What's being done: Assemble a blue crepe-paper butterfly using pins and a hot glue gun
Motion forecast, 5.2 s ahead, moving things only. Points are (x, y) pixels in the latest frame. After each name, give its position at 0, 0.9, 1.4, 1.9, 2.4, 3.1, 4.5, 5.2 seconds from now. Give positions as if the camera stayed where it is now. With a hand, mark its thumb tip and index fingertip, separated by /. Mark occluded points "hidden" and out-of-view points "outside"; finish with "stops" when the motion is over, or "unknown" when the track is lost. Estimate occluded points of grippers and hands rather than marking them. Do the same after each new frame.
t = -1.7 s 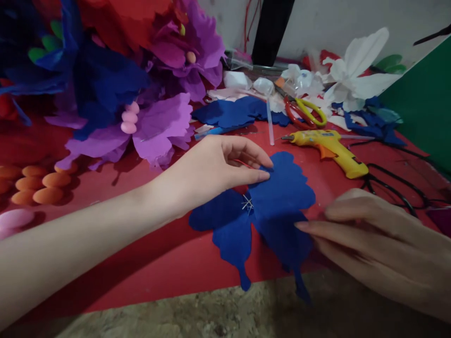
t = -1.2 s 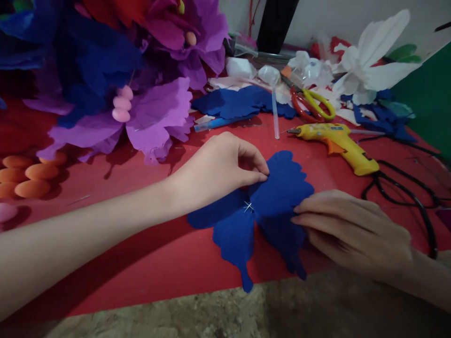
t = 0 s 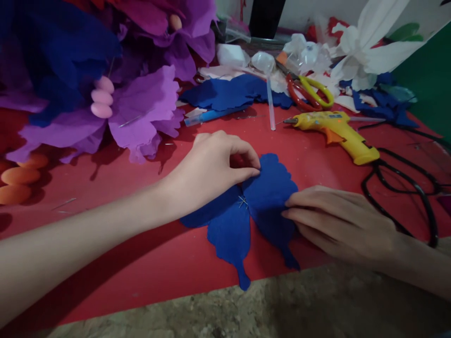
left hand: (256, 167)/(254, 175) (243, 270)/(256, 220) (240, 277)/(255, 219) (239, 278)/(254, 220) (234, 273)/(254, 216) (224, 319)/(244, 219) outside/(246, 207) (246, 315)/(245, 213)
right hand: (299, 214)/(282, 217) (303, 214)/(283, 216) (284, 228)/(249, 211) (283, 223)/(250, 209) (273, 219)/(246, 200) (267, 217)/(241, 194) (270, 212)/(245, 185) (267, 213)/(241, 188)

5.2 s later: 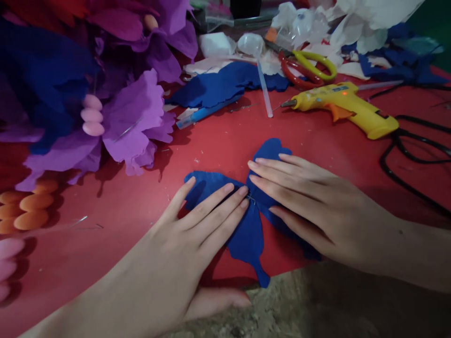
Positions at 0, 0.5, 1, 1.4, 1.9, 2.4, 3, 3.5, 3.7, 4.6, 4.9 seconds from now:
left hand: (261, 315)/(251, 209) (257, 309)/(252, 208) (256, 302)/(250, 206) (251, 302)/(249, 207) (235, 264)/(235, 220) (230, 231)/(239, 215) (223, 233)/(242, 216) (222, 234)/(245, 204) (223, 231)/(249, 206) (227, 232)/(247, 214) (199, 214)/(232, 198)
right hand: (273, 208)/(242, 185) (263, 263)/(248, 187) (247, 265)/(244, 174) (249, 263)/(247, 175) (251, 266)/(247, 175) (248, 249)/(247, 176) (247, 246)/(246, 174) (244, 251)/(242, 175) (242, 250)/(243, 175) stops

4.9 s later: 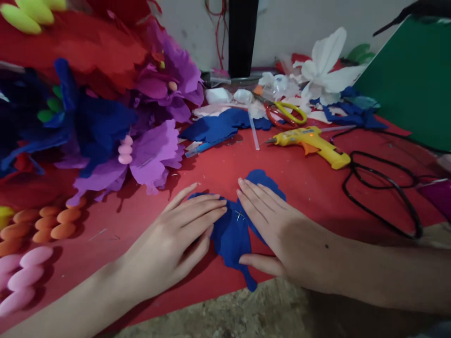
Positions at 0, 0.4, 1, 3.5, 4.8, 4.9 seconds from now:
blue crepe-paper butterfly: (239, 218) (232, 210) (230, 235) (225, 224) stops
left hand: (202, 226)/(227, 214) (218, 240)/(224, 232) unknown
right hand: (234, 260)/(235, 197) (273, 219)/(260, 210) (271, 222)/(250, 214) (262, 212)/(257, 197) (258, 236)/(237, 235) (258, 237)/(236, 236)

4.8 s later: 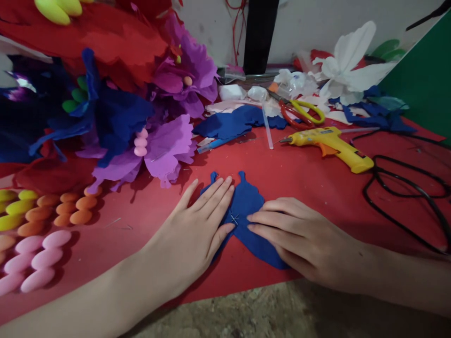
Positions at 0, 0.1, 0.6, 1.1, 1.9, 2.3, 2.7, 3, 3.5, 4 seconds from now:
yellow hot glue gun: (329, 142) (329, 142) (329, 142) (329, 142) (329, 142) (329, 142) (329, 142) (331, 135) (326, 126) (253, 173)
left hand: (235, 224)/(237, 190) (235, 224)/(237, 190) (235, 226)/(237, 189) (235, 224)/(236, 189) (235, 224)/(238, 186) (250, 284)/(245, 219) (251, 293)/(249, 232) (250, 283)/(249, 231) (241, 281)/(251, 238) (246, 304)/(259, 233)
right hand: (273, 237)/(248, 234) (272, 238)/(247, 235) (279, 215)/(257, 209) (261, 241)/(235, 229) (265, 238)/(235, 232) (300, 170)/(284, 167) (326, 149)/(330, 143) (333, 146)/(335, 141) (338, 156)/(331, 135) (285, 198)/(299, 163)

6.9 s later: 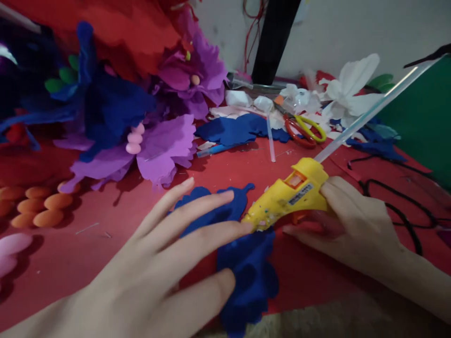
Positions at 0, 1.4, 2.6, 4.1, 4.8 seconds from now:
yellow hot glue gun: (296, 193) (300, 205) (313, 210) (302, 191) (300, 191)
left hand: (211, 294)/(256, 280) (374, 144)/(349, 180) outside/(408, 196) (196, 285)/(226, 301) (238, 329)/(249, 259)
right hand: (284, 226)/(304, 200) (313, 216)/(308, 200) (327, 224)/(328, 204) (293, 212)/(315, 186) (290, 216)/(305, 198)

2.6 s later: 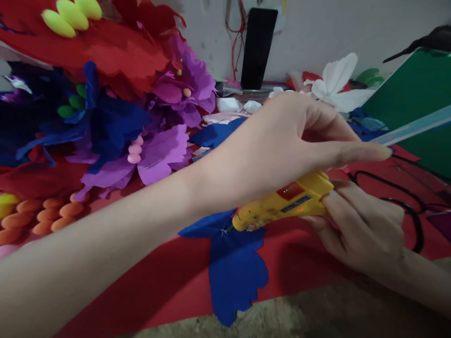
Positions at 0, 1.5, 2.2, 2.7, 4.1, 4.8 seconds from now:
yellow hot glue gun: (290, 200) (287, 185) (285, 185) (289, 187) (294, 179) (285, 186)
left hand: (395, 153)/(355, 179) (193, 274)/(223, 290) (232, 311)/(243, 251) (237, 314)/(244, 253) stops
right hand: (305, 212)/(305, 194) (280, 205)/(298, 180) (278, 208)/(291, 191) (285, 210)/(298, 205) (273, 206)/(298, 194) (268, 210)/(291, 200)

